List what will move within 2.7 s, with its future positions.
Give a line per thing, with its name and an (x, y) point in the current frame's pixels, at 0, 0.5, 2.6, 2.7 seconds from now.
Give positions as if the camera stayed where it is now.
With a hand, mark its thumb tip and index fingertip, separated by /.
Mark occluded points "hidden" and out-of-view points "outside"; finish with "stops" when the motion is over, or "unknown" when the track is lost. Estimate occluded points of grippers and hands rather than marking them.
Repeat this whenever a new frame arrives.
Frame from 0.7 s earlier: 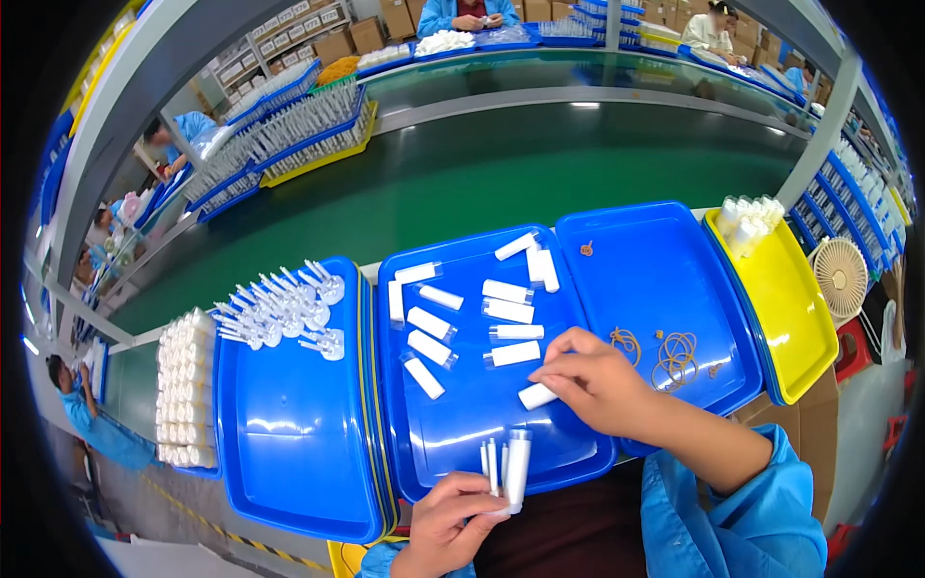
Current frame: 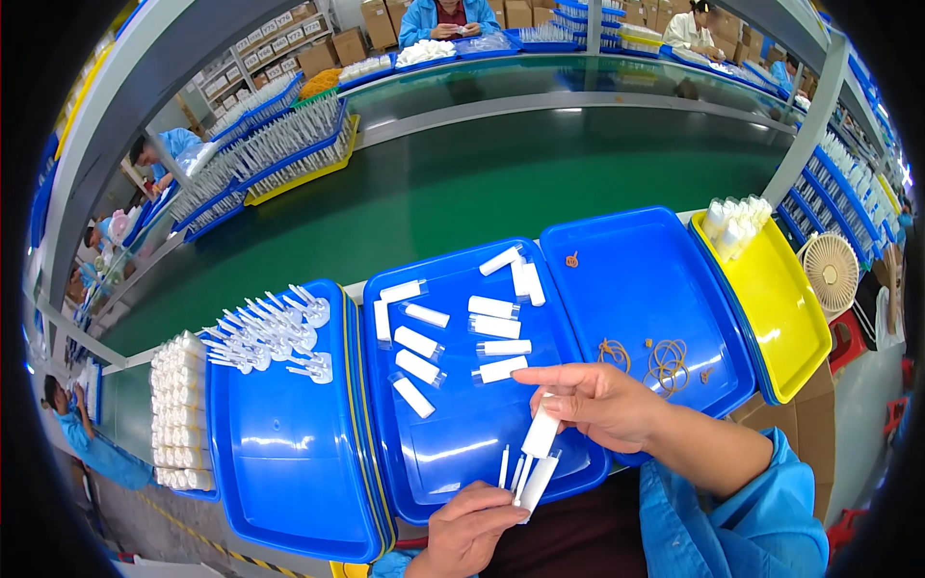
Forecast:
bunch of white plastic applicator stems with tube: (526, 481) (532, 497) (516, 508) (516, 508)
white tube with clear sleeve: (543, 428) (558, 472) (508, 486) (507, 487)
white tube with clear sleeve: (500, 370) (500, 370) (532, 459) (532, 463)
left hand: (516, 518)/(521, 513) (515, 531)/(525, 534) (517, 542)/(520, 542) (517, 540)/(519, 540)
right hand: (546, 408)/(518, 379) (564, 481)/(538, 448) (540, 452)/(507, 417) (540, 455)/(507, 419)

